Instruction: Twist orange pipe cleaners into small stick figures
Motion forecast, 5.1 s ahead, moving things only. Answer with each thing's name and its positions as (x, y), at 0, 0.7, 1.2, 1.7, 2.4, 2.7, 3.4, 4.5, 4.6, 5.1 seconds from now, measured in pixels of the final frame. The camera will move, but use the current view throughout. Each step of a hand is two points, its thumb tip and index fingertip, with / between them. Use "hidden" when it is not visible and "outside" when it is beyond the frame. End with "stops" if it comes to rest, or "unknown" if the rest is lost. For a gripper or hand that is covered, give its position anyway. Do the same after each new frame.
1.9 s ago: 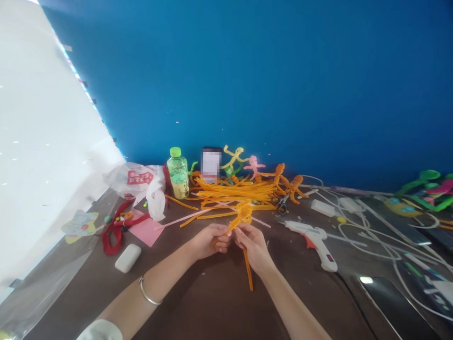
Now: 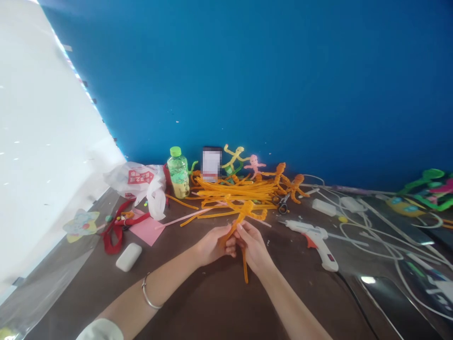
left hand: (231, 225)/(235, 235) (229, 226)/(229, 233) (225, 236)/(222, 239) (233, 233)/(229, 224) (229, 227)/(227, 234) (228, 230)/(226, 238) (228, 226)/(229, 235) (231, 227)/(232, 229) (233, 231)/(232, 223) (228, 223)/(228, 231)
right hand: (238, 224)/(235, 228) (232, 226)/(233, 226) (232, 232)/(226, 227) (236, 224)/(238, 229) (233, 228)/(229, 225) (234, 229)/(230, 227) (233, 226)/(232, 226) unknown

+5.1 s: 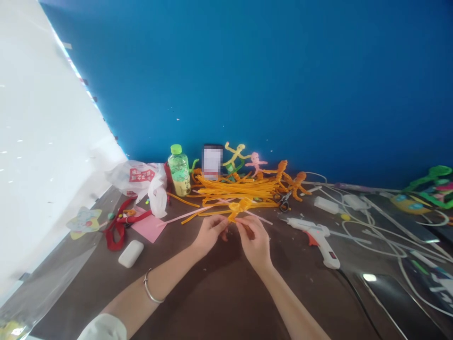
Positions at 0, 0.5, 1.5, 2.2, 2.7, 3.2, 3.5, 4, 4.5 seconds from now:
left hand: (229, 220)/(228, 228) (230, 231)/(230, 234) (229, 229)/(226, 233) (233, 230)/(229, 233) (230, 221)/(228, 230) (230, 231)/(227, 237) (232, 222)/(232, 231) (229, 223)/(233, 229) (229, 225)/(229, 233)

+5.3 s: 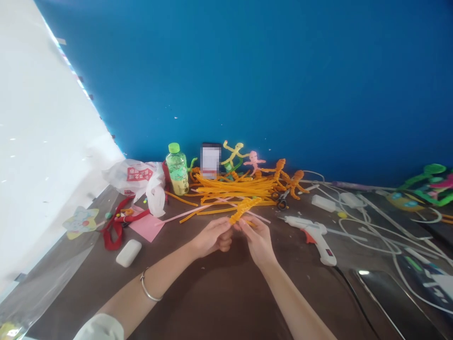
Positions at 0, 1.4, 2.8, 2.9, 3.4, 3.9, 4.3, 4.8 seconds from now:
orange pipe cleaner stick figure: (239, 212) (235, 215) (233, 221) (234, 219) (231, 215) (233, 223) stops

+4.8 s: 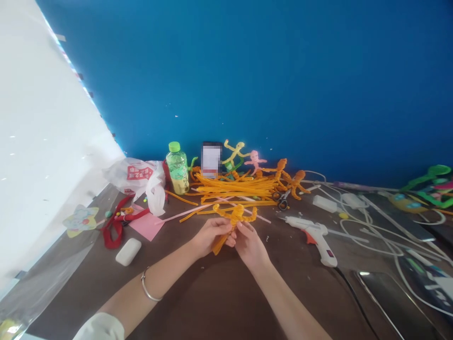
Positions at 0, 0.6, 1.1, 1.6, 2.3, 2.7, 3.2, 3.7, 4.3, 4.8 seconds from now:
orange pipe cleaner stick figure: (234, 221) (236, 237) (235, 233) (235, 226) (237, 253) (228, 216) (221, 207) stops
left hand: (232, 226)/(233, 230) (228, 242)/(231, 251) (231, 233)/(235, 242) (233, 228)/(234, 235) (231, 248)/(233, 260) (227, 217)/(233, 216) (225, 216)/(231, 208) (225, 216)/(227, 208) (225, 215)/(227, 210) (226, 217)/(232, 216)
right hand: (237, 222)/(236, 226) (239, 243)/(232, 229) (239, 237)/(241, 232) (235, 230)/(234, 224) (236, 257)/(242, 249) (245, 216)/(242, 213) (226, 225)/(227, 232) (224, 223)/(226, 236) (226, 225)/(227, 241) (223, 226)/(222, 240)

